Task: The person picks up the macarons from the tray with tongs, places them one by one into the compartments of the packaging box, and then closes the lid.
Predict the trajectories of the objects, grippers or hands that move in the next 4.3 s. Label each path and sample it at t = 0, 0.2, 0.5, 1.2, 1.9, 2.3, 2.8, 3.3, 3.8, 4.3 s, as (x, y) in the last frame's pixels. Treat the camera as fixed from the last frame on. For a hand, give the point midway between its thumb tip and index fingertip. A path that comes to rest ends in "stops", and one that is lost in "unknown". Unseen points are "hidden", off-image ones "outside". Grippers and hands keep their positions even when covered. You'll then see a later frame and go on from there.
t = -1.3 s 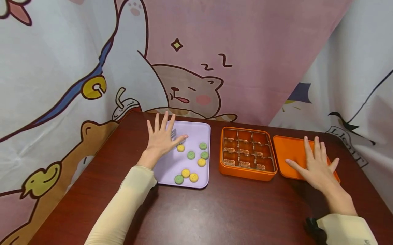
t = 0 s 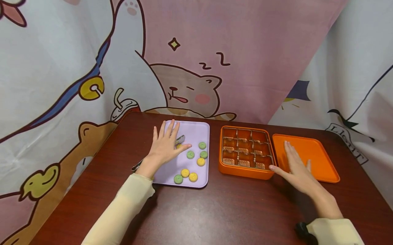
orange compartment box: (246, 152) (246, 152) (246, 152) (246, 152) (244, 152) (242, 152) (237, 152) stops
metal tongs: (177, 142) (177, 142) (177, 142) (177, 142) (177, 142) (177, 142) (164, 141) (166, 142) (159, 139) (133, 154)
left hand: (188, 133) (188, 134) (186, 135) (179, 135) (170, 139) (166, 142) (166, 146) (166, 148) (158, 146) (134, 159)
right hand: (284, 153) (282, 154) (279, 156) (274, 157) (271, 157) (268, 156) (264, 157) (262, 155) unknown

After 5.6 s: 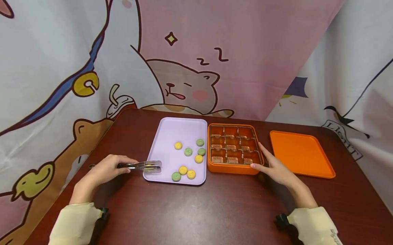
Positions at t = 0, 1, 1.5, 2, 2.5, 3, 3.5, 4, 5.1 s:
metal tongs: (138, 166) (148, 158) (160, 150) (174, 144) (197, 143) (214, 145) (226, 148) (236, 151) (236, 151)
yellow macaron: (149, 170) (161, 157) hidden hidden hidden hidden hidden hidden (248, 162)
left hand: (137, 168) (148, 160) (159, 152) (174, 147) (196, 145) (212, 146) (223, 149) (234, 152) (235, 152)

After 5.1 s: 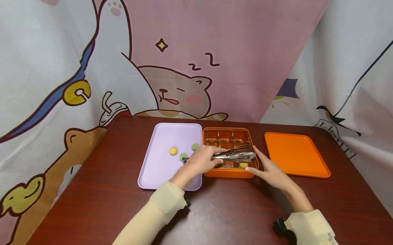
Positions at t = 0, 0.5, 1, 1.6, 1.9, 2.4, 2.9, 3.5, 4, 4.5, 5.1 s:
metal tongs: (231, 154) (202, 151) (168, 169) (151, 181) (151, 180) (149, 177) (149, 173) (155, 166) (161, 162) (169, 158) (178, 154)
green macaron: (172, 183) (172, 183) (172, 183) (172, 183) (170, 177) (167, 173) hidden hidden hidden hidden hidden
left hand: (230, 155) (200, 154) (165, 172) (148, 183) (149, 182) (147, 180) (148, 176) (152, 169) (159, 165) (167, 161) (176, 157)

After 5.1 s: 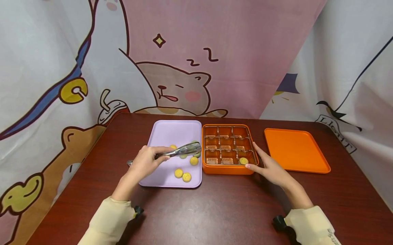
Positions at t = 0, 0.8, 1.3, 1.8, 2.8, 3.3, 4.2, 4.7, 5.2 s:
metal tongs: (177, 152) (192, 151) (203, 152) (208, 154) (210, 157) (205, 154) (169, 143) (161, 145) (159, 148)
green macaron: hidden (210, 147) (221, 150) (226, 152) (228, 162) stops
left hand: (176, 155) (191, 153) (202, 154) (207, 155) (208, 157) (204, 156) (168, 146) (159, 149) (158, 152)

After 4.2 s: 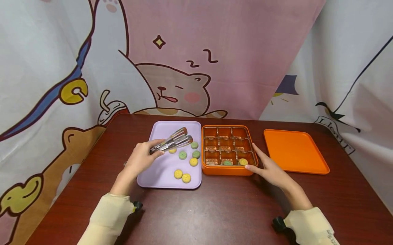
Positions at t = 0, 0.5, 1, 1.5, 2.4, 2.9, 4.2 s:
metal tongs: (169, 144) (160, 146) (159, 149) (158, 151) (159, 153) (158, 152) (166, 147)
yellow macaron: (173, 150) (173, 150) (173, 150) (173, 150) (172, 147) (172, 146) (180, 141)
left hand: (168, 147) (159, 149) (158, 153) (158, 154) (158, 155) (157, 155) (164, 152)

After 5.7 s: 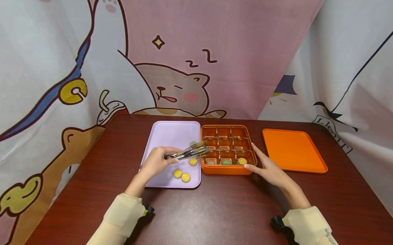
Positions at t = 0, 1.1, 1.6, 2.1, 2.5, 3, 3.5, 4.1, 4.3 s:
metal tongs: (186, 153) (190, 154) (181, 156) (168, 160) (161, 166) (158, 173) stops
yellow macaron: (202, 149) (211, 161) stops
left hand: (184, 157) (187, 158) (178, 160) (166, 164) (159, 170) (156, 176) stops

